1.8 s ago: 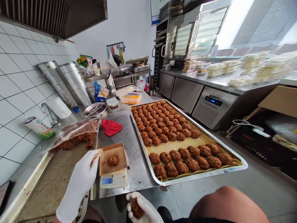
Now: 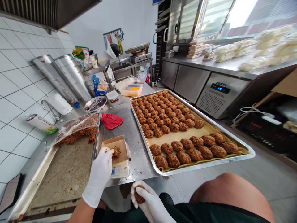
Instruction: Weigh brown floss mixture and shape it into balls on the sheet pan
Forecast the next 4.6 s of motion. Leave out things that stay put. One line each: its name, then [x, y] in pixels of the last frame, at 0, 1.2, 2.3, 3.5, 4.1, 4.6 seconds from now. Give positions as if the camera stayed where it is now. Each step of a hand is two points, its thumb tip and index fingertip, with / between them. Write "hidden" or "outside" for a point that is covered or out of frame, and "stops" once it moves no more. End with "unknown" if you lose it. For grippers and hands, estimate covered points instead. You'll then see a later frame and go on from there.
brown floss ball: [116, 152] [116, 152] [106, 154] [135, 171] [138, 153] [149, 138]
small lump of brown floss mixture: [140, 195] [139, 195] [140, 195] [143, 196] [145, 199] hidden
left hand: [110, 154]/[114, 152] [99, 156]/[106, 148] [113, 150]/[111, 148] [148, 169]/[145, 162] [150, 148]/[149, 150] [154, 142]/[161, 136]
right hand: [137, 187]/[135, 188] [136, 191]/[133, 188] [138, 187]/[135, 186] [140, 190]/[137, 187] [143, 195]/[136, 190] [143, 195]/[138, 191]

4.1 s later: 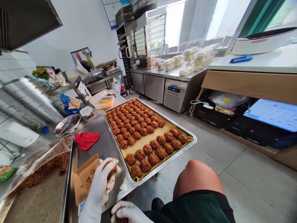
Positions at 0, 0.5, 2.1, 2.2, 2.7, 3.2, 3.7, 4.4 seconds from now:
brown floss ball: [110, 169] [122, 149] stops
large lump of brown floss mixture: hidden hidden hidden hidden hidden [62, 164] [53, 205] outside
left hand: [116, 161]/[118, 163] [124, 152]/[130, 144] [66, 161]/[67, 152] [65, 161]/[66, 151] [67, 153]/[65, 148] [66, 154]/[66, 152] [56, 187]/[59, 187] outside/[2, 211]

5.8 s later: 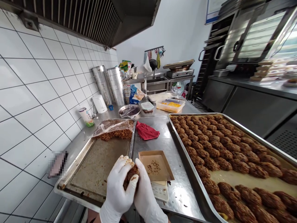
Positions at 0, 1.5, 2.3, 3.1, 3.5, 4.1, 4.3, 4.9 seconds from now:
large lump of brown floss mixture: [131, 177] [126, 185] [130, 187] [141, 188] [146, 198] outside outside outside
left hand: [131, 177]/[132, 164] [125, 177]/[127, 182] [134, 193]/[130, 170] [136, 182]/[140, 167] [143, 195]/[150, 187] outside outside [186, 221]/outside
right hand: [138, 160]/[131, 160] [132, 166]/[126, 169] [135, 161]/[127, 168] [149, 170]/[136, 165] [146, 177]/[145, 184] [180, 218]/[173, 217] [184, 212]/[172, 202] [196, 221]/[189, 218]

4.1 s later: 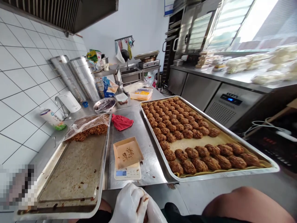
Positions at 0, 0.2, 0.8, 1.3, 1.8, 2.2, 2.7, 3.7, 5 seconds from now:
large lump of brown floss mixture: [144, 208] [148, 207] [154, 203] [157, 199] [167, 198] [164, 206] [164, 203] stops
brown floss ball: hidden hidden hidden [131, 180] [128, 152] [131, 154] [131, 154] [125, 149] [124, 174]
left hand: [143, 195]/[144, 200] [147, 196]/[147, 202] [147, 187]/[148, 190] [143, 173]/[140, 179] [135, 151]/[134, 150] [125, 162]/[127, 160] [147, 194]/[152, 188] [129, 142]/[129, 145] [132, 171]/[128, 166]
right hand: [142, 187]/[138, 189] [144, 182]/[136, 177] [154, 185]/[150, 185] [155, 186]/[153, 182] [166, 185]/[162, 184] [168, 194]/[159, 189] [165, 192]/[158, 186] [167, 189]/[160, 186] [165, 188]/[159, 185]

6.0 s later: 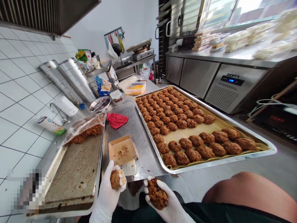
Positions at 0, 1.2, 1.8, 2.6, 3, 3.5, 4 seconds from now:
large lump of brown floss mixture: [157, 194] [158, 194] [157, 195] [159, 196] [160, 200] [160, 195] [163, 195]
brown floss ball: [115, 179] [123, 179] [129, 187] [127, 190] [133, 179] [172, 137] [176, 140]
left hand: [120, 170]/[119, 166] [133, 180]/[131, 176] [131, 177]/[135, 176] [137, 176]/[135, 187] [139, 170]/[137, 171] [173, 141]/[179, 134] [173, 143]/[183, 133]
right hand: [156, 181]/[151, 179] [156, 181]/[150, 179] [155, 180]/[151, 180] [157, 181]/[151, 182] [158, 184]/[150, 182] [160, 186]/[149, 184] [163, 188]/[152, 184]

